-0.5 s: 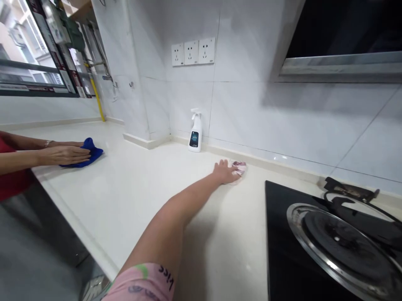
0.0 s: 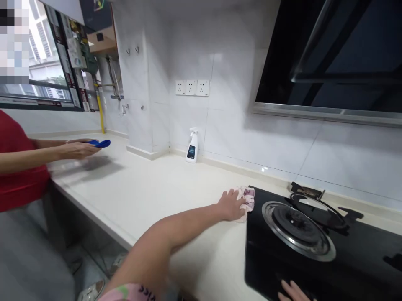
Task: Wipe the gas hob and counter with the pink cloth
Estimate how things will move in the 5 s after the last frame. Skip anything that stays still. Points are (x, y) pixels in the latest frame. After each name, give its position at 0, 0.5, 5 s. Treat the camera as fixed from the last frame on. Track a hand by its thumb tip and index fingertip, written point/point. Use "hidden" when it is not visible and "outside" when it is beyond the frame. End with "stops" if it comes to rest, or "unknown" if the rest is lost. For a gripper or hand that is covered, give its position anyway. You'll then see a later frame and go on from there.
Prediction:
pink cloth: (244, 201) (235, 277) (195, 275)
left hand: (247, 211)/(246, 200) outside/(241, 270) outside/(195, 279)

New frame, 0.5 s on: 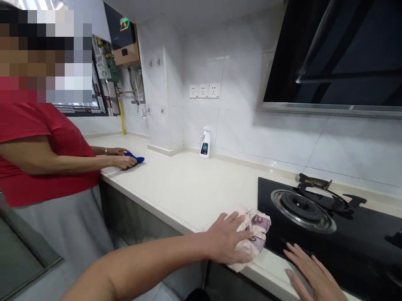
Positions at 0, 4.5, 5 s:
pink cloth: (249, 237) (218, 237) (251, 248)
left hand: (252, 263)/(254, 234) (225, 252)/(218, 239) outside/(291, 268)
right hand: (291, 280)/(282, 254) (296, 287)/(287, 263) (269, 278)/(263, 250)

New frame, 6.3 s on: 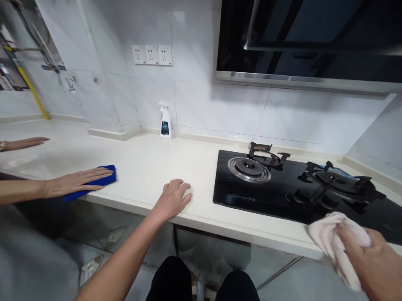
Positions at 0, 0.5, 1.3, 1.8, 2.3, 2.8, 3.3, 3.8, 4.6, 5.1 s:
pink cloth: (336, 242) (277, 198) (226, 188) (224, 148) (220, 163) (214, 188) (263, 193) (227, 186) (261, 188) (276, 178)
right hand: (338, 226)/(344, 232) (274, 189)/(281, 184) (221, 183)/(221, 183) (225, 141)/(227, 138) unknown

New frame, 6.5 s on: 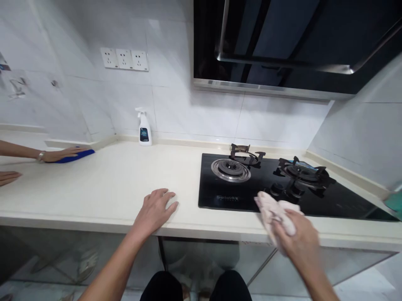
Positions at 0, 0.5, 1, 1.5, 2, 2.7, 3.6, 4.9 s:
pink cloth: (276, 217) (202, 227) (310, 233) (309, 234) (207, 226) (229, 229) (92, 227) (187, 230)
left hand: (174, 203)/(175, 197) (174, 202)/(174, 196) (174, 200)/(173, 194) (176, 202)/(175, 196) (197, 228)/(197, 204) (252, 253)/(247, 225) (98, 243)/(104, 205) (189, 247)/(192, 216)
right hand: (275, 221)/(279, 214) (212, 239)/(207, 242) (321, 245)/(319, 243) (312, 249)/(317, 244) (201, 240)/(198, 223) (263, 206)/(261, 204) (254, 212)/(253, 212) (253, 210)/(252, 206)

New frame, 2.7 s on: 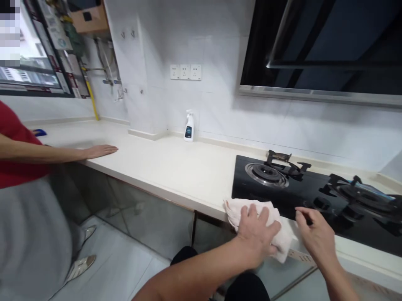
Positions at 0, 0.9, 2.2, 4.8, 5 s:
pink cloth: (258, 222) (152, 189) (218, 212) (190, 197) (210, 204)
left hand: (280, 251)/(277, 224) (155, 201)/(160, 177) (219, 226)/(223, 202) (200, 198)/(195, 191) (226, 211)/(219, 199)
right hand: (299, 211)/(297, 209) (287, 216)/(286, 217) (286, 213)/(284, 211) (286, 215)/(284, 211) (265, 207)/(262, 201)

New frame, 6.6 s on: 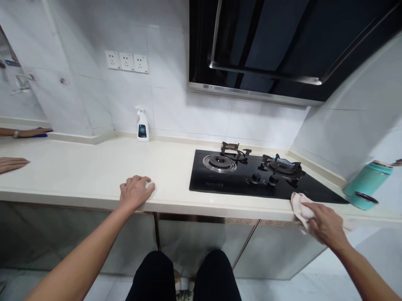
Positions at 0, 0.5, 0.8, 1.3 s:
pink cloth: (306, 211) (284, 195) (244, 191) (241, 164)
right hand: (308, 215)/(302, 201) (279, 192)/(280, 188) (240, 191)/(236, 185) (238, 160)/(239, 156)

